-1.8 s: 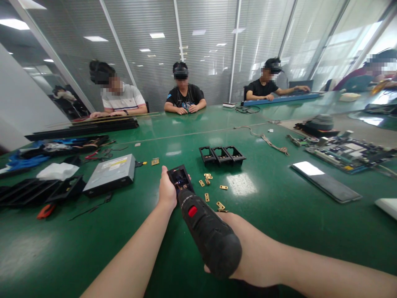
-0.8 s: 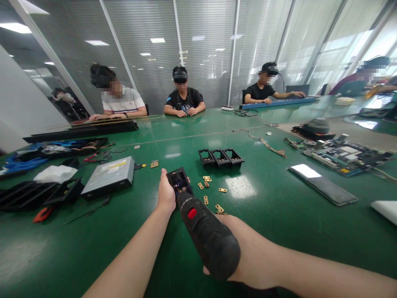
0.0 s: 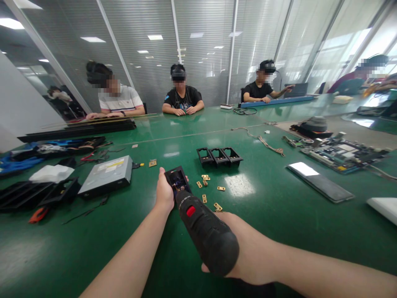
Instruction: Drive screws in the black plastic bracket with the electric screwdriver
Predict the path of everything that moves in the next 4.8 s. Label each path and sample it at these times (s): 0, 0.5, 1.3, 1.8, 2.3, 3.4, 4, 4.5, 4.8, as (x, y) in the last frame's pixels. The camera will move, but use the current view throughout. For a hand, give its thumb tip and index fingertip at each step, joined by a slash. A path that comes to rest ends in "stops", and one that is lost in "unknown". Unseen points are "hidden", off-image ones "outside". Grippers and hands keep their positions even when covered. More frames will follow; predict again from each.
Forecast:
right hand: (209, 284)/(205, 247) (204, 284)/(202, 245) (203, 282)/(203, 249) (204, 286)/(204, 249) (204, 289)/(203, 249) (206, 288)/(202, 251) (199, 286)/(200, 251) (199, 289)/(199, 251) (197, 293)/(199, 252)

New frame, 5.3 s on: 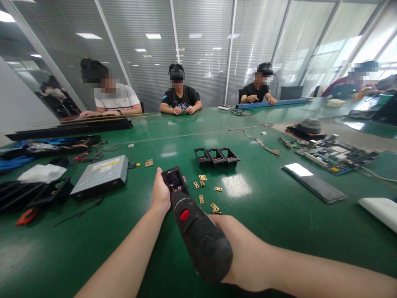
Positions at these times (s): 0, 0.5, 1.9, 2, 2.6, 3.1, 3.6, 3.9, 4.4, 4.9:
right hand: (194, 286)/(193, 252) (189, 296)/(195, 254) (203, 297)/(198, 247) outside/(202, 261) outside/(208, 270) outside/(208, 265) outside/(204, 266) outside/(207, 264) outside/(210, 266) outside/(209, 261)

